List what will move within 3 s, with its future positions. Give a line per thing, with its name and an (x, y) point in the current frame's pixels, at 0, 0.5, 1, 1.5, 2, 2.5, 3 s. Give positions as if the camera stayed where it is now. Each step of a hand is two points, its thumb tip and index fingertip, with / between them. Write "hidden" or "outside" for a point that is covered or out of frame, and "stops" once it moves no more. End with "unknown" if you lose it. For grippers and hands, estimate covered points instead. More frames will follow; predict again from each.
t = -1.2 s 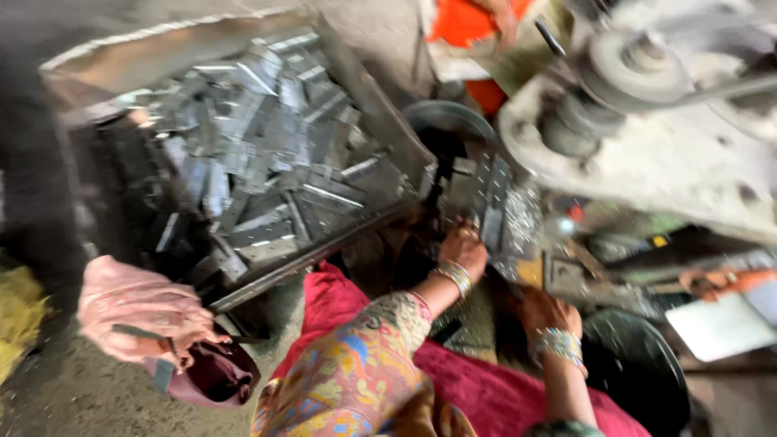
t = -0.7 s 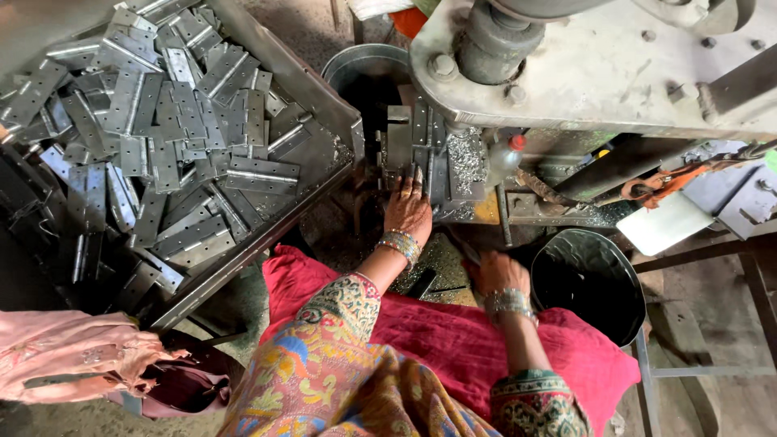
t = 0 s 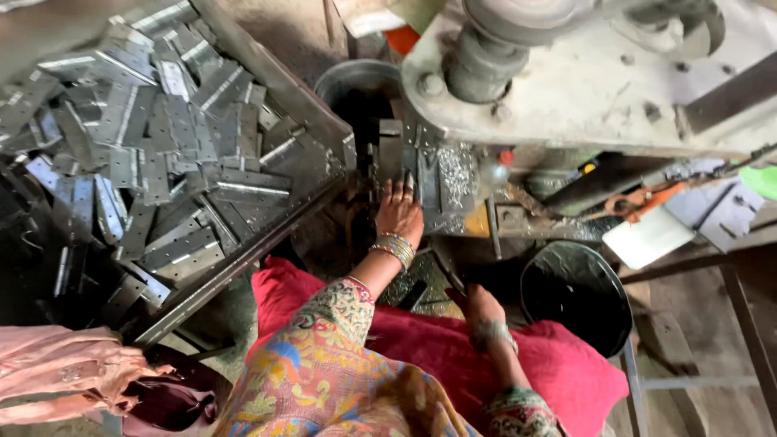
steel hinge with holes: (421, 166) (421, 172) (425, 167) (439, 208) (430, 203) (426, 194) (423, 188)
drill press lever handle: (454, 282) (453, 275) (458, 276) (490, 239) (496, 231) (479, 245) (459, 266)
left hand: (419, 207)/(413, 199) (422, 189)/(416, 180) (419, 174)/(415, 163) (441, 228)/(442, 216) (422, 240)/(418, 234) (422, 224)/(419, 220) (422, 207)/(419, 200)
right hand: (445, 293)/(464, 299) (451, 288)/(469, 294) (454, 286)/(473, 288) (487, 233)/(503, 232) (489, 233)/(501, 238) (462, 245)/(481, 249) (456, 273)/(480, 279)

